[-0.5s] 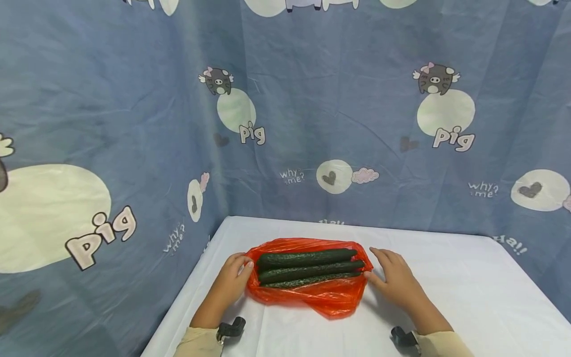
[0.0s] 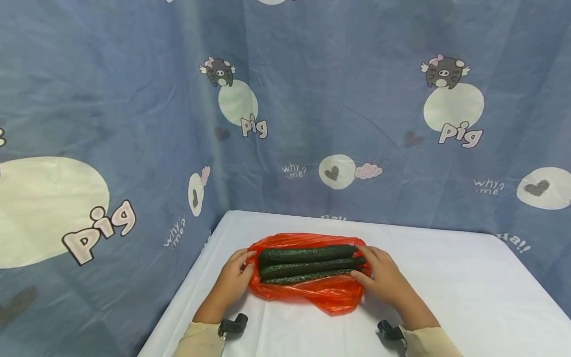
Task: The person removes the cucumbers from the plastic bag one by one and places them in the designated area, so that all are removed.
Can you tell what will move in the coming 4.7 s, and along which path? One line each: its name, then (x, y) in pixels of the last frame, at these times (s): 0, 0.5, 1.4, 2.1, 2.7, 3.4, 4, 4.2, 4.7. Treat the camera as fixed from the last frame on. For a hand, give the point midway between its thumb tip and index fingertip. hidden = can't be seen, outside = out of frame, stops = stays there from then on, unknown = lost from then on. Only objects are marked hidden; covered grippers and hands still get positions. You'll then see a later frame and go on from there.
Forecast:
dark green cucumber: (309, 255) (309, 255) (309, 255) (308, 255) (308, 254) (309, 255) (318, 252) (321, 251) (331, 249)
right hand: (344, 257) (326, 248) (295, 247) (292, 254) (293, 254) (294, 254) (301, 251) (304, 251) (313, 249)

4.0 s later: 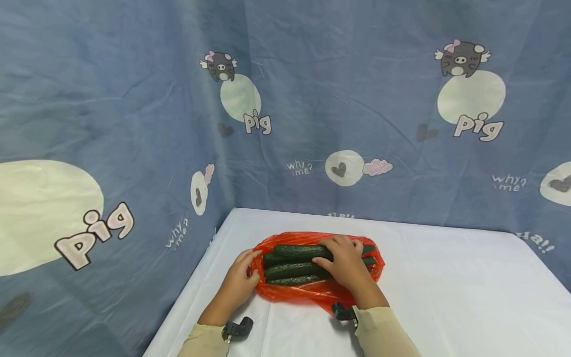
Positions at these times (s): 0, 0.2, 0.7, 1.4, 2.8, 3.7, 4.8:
dark green cucumber: (324, 252) (328, 251) (338, 249) (359, 251) (400, 255) (425, 261) (444, 265)
right hand: (306, 251) (310, 251) (319, 249) (339, 250) (379, 254) (402, 260) (419, 262)

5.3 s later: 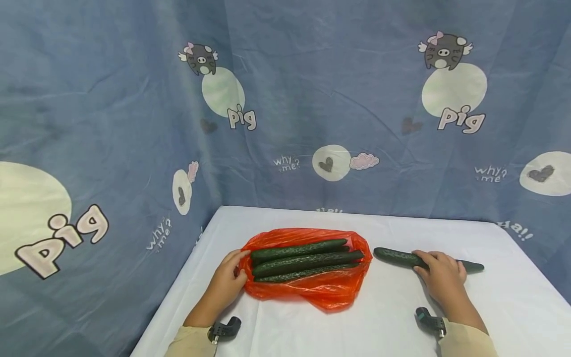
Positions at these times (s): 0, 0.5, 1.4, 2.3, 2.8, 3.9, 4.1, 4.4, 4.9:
right hand: (405, 259) (401, 261) (389, 254) (342, 255) (311, 257) (283, 260) stops

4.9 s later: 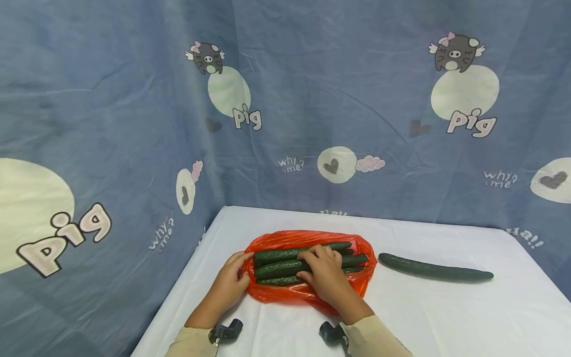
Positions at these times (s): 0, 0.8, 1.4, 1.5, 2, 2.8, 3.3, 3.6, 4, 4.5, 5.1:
dark green cucumber: (310, 265) (310, 265) (311, 265) (311, 264) (313, 258) (336, 255) (356, 260) (363, 261) (378, 260) (398, 264) (422, 269)
right hand: (288, 265) (289, 266) (288, 264) (288, 264) (294, 257) (316, 255) (334, 259) (341, 259) (356, 260) (373, 262) (395, 265)

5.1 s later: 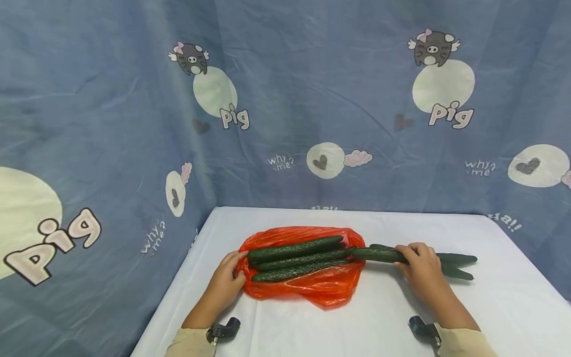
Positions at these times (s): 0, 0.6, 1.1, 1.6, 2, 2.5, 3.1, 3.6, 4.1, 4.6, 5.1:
dark green cucumber: (410, 258) (429, 263) (431, 263) (431, 268) stops
right hand: (385, 255) (401, 259) (405, 260) (404, 267) (399, 267) (399, 264) (384, 258) (361, 260) (334, 256) (322, 253) (310, 251)

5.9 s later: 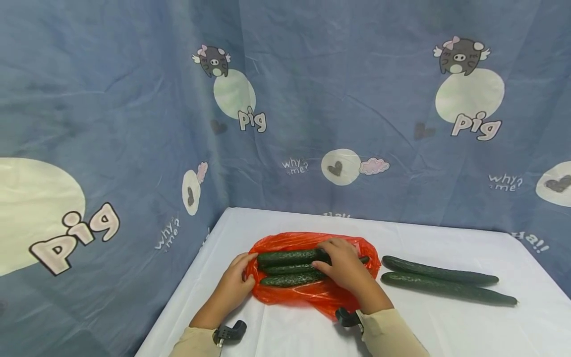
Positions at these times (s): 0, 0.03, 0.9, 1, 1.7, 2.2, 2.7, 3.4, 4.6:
dark green cucumber: (307, 257) (307, 257) (307, 257) (308, 258) (308, 258) (308, 258) (310, 257) (325, 258) (371, 271)
right hand: (305, 254) (304, 254) (297, 255) (298, 255) (299, 254) (300, 254) (302, 254) (320, 257) (364, 271)

